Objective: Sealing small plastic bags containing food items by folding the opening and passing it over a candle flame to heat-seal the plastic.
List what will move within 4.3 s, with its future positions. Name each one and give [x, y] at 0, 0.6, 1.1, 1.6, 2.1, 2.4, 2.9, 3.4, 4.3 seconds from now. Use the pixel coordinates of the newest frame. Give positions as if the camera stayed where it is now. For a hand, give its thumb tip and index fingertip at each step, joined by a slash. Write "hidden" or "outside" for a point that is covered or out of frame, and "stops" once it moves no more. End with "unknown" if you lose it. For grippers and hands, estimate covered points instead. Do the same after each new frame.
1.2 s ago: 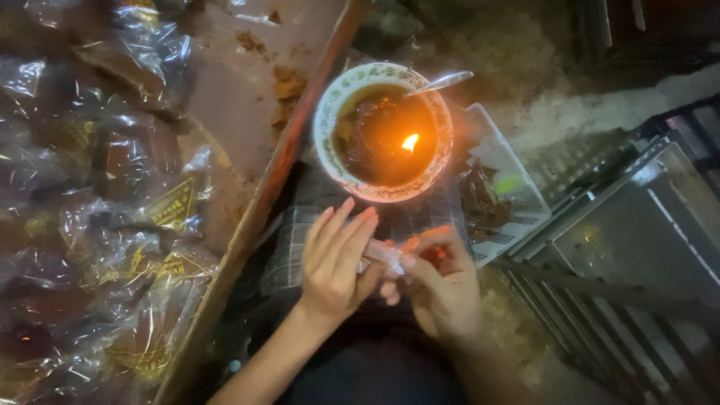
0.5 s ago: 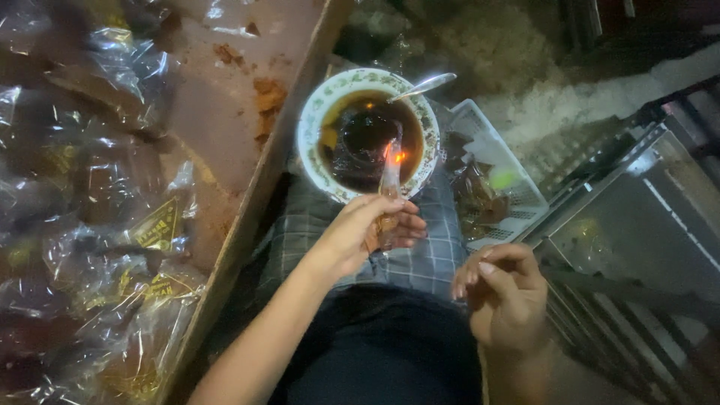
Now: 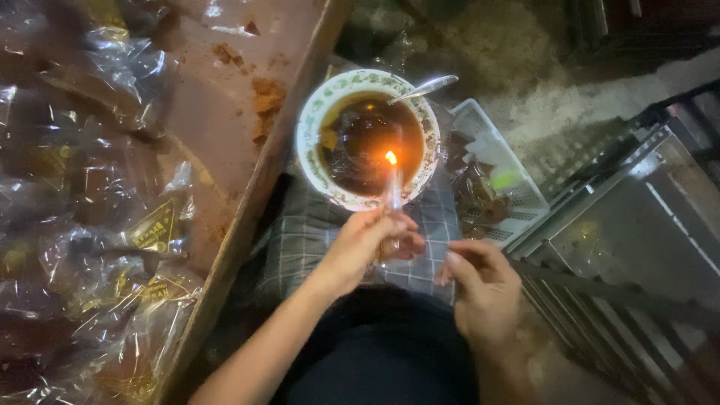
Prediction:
small clear plastic bag of brown food with yellow label: [391, 219] [397, 270] [413, 277] hidden hidden hidden hidden hidden hidden
small clear plastic bag of brown food with yellow label: hidden hidden hidden hidden hidden hidden [364, 268] [397, 254] [417, 264]
left hand: [405, 226]/[416, 232] [404, 297]/[410, 258] [398, 304]/[423, 247] [361, 264]/[376, 209] [126, 61]/[90, 62] [102, 102]/[10, 70] [363, 269]/[361, 248] [379, 252]/[390, 210] [401, 265]/[408, 264]
right hand: [454, 260]/[455, 250] [412, 276]/[407, 279] [411, 269]/[428, 269] [446, 268]/[459, 271] [479, 241]/[486, 236] [485, 248]/[489, 246] [373, 263]/[369, 238] [447, 250]/[436, 234] [456, 238]/[460, 249]

